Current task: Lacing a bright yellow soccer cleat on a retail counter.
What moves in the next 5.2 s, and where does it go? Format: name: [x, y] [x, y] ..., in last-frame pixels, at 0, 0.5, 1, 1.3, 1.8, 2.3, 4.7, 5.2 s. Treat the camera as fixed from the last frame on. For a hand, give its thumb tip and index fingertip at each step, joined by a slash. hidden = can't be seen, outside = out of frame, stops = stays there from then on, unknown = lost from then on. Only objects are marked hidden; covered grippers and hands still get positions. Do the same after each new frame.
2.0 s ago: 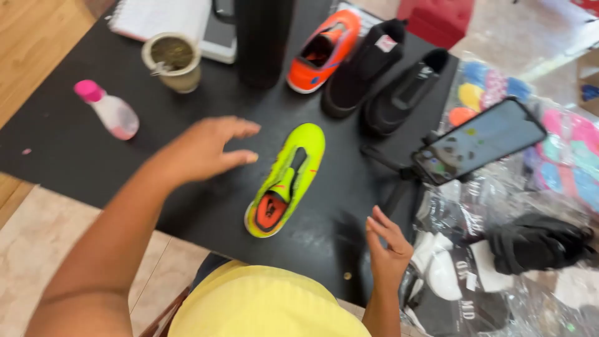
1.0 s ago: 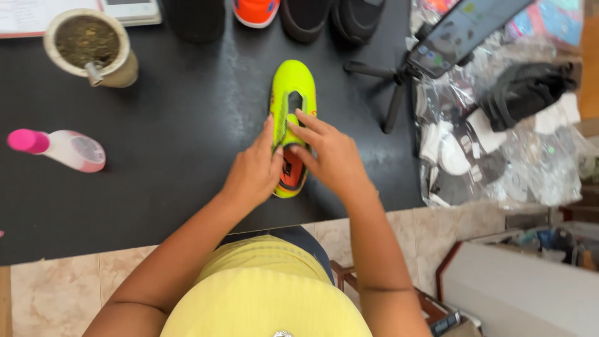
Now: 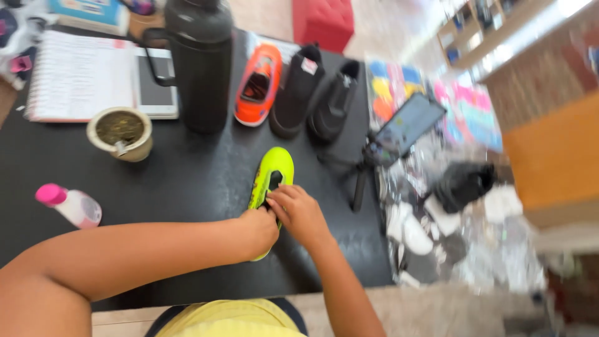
neon yellow soccer cleat: [270, 197] [266, 197] [264, 200] [265, 220] [264, 234] stops
black shoelace: hidden hidden hidden [242, 234] [171, 237] hidden hidden hidden
left hand: [271, 233]/[270, 231] [262, 247]/[278, 212] [273, 236]/[261, 233] [240, 229]/[239, 229] [276, 241]/[288, 228] [267, 262]/[227, 258] unknown
right hand: [269, 203]/[268, 199] [267, 198]/[266, 191] [269, 203]/[268, 195] [266, 230]/[268, 218] [275, 260]/[267, 213] [270, 261]/[281, 268] unknown

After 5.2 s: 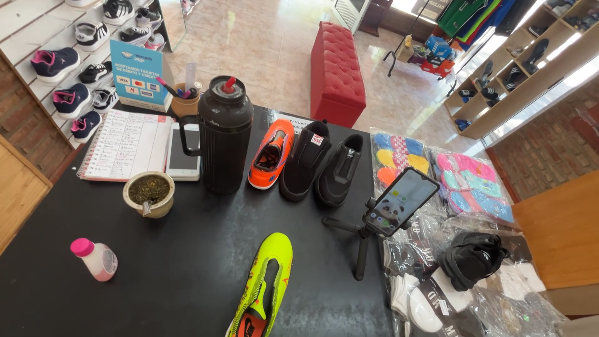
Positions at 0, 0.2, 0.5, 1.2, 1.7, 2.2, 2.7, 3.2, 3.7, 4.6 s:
neon yellow soccer cleat: [261, 292] [261, 292] [261, 292] [261, 292] [261, 292] [261, 292] [248, 286] stops
black shoelace: hidden hidden [244, 228] [291, 237] [303, 241] [305, 239] [310, 240] [312, 241] [312, 240] [314, 248]

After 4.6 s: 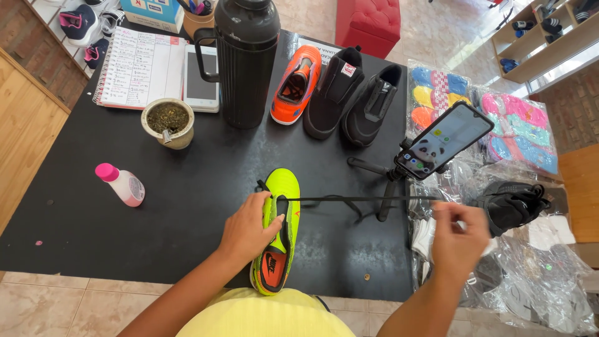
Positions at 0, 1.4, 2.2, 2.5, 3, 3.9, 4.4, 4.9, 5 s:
black shoelace: [342, 198] [334, 193] [345, 206] [345, 206] [344, 203] [341, 203] [318, 202] stops
left hand: [281, 217]/[268, 195] [282, 201]/[281, 207] [287, 203]/[286, 204] [286, 203]/[286, 204] [287, 204]/[287, 207] [281, 229]/[279, 229] [282, 232]/[284, 231] [291, 194]/[301, 180] [292, 195]/[297, 182]
right hand: [434, 205]/[434, 209] [307, 195]/[310, 187] [300, 197]/[298, 189] [300, 199]/[297, 189] [293, 201]/[295, 192] [307, 199]/[299, 181] [297, 237]/[295, 215] [317, 204]/[301, 212] [306, 208]/[296, 209]

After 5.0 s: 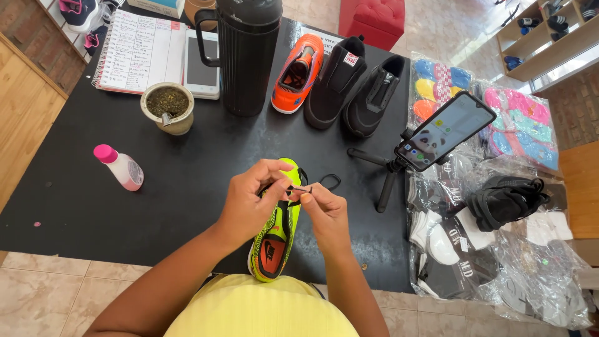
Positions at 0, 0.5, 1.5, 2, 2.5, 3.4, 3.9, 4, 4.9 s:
black shoelace: [311, 184] [312, 182] [312, 185] [304, 174] [282, 198] [275, 204] [259, 240] [269, 210] [279, 201]
left hand: [287, 180]/[292, 167] [294, 196]/[292, 188] [292, 197]/[298, 193] [287, 217]/[293, 217] [303, 258]/[305, 261] [286, 331]/[291, 332] unknown
right hand: [301, 194]/[290, 195] [297, 191]/[292, 188] [287, 202]/[293, 222] [304, 181]/[300, 166] [291, 145]/[283, 143] [327, 122]/[284, 108] [322, 153]/[281, 125] [302, 172]/[275, 139] [280, 151]/[275, 172]

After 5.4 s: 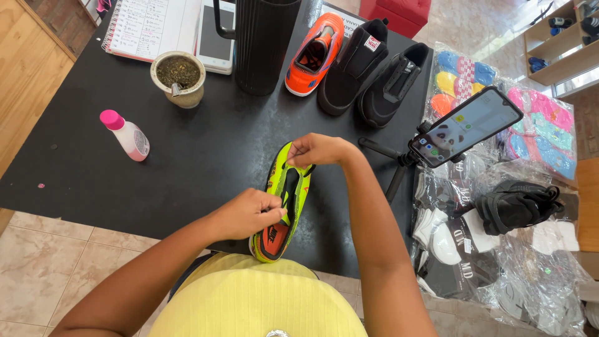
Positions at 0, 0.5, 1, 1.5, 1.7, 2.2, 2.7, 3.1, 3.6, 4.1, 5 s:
black shoelace: [290, 183] [289, 183] [287, 185] [288, 185] [288, 186] [287, 190] [282, 200] [296, 187] [348, 210] [363, 214] [302, 178]
left hand: [280, 210]/[263, 223] [276, 223]/[263, 235] [280, 228]/[267, 239] [281, 240]/[267, 250] [278, 244]/[264, 253] [284, 248]/[255, 250] [276, 232]/[264, 236] [246, 225]/[246, 214] [250, 171]/[254, 162] [289, 173]/[285, 176] [290, 179]/[294, 180]
right hand: [292, 164]/[292, 164] [300, 168]/[298, 173] [289, 157]/[288, 168] [289, 161]/[287, 169] [289, 161]/[290, 172] [293, 151]/[298, 168] [287, 196]/[274, 192] [338, 240]/[342, 248] [537, 299]/[521, 301] [588, 316]/[576, 318] [316, 189]/[315, 184]

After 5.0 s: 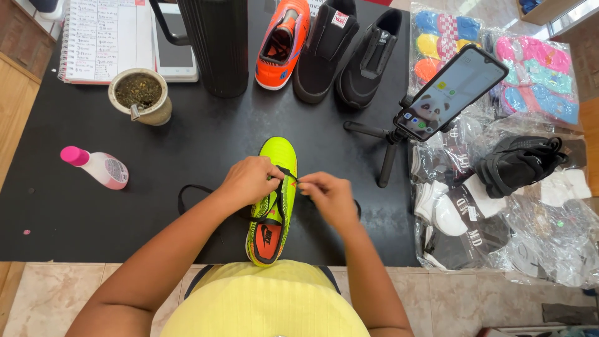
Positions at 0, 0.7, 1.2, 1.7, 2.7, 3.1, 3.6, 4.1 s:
black shoelace: [288, 176] [286, 173] [286, 172] [287, 175] [268, 176] [257, 182] [264, 181] [247, 187]
left hand: [277, 179]/[281, 179] [280, 179]/[284, 177] [281, 179]/[284, 178] [281, 180]/[283, 180] [217, 174]/[214, 175] [228, 193]/[228, 187] [245, 187]/[239, 192] [214, 202]/[199, 194]
right hand: [305, 185]/[303, 180] [300, 178]/[298, 180] [292, 177]/[292, 176] [297, 189]/[290, 172] [298, 177]/[300, 170] [289, 179]/[296, 168] [275, 195]/[296, 166] [274, 193]/[294, 166]

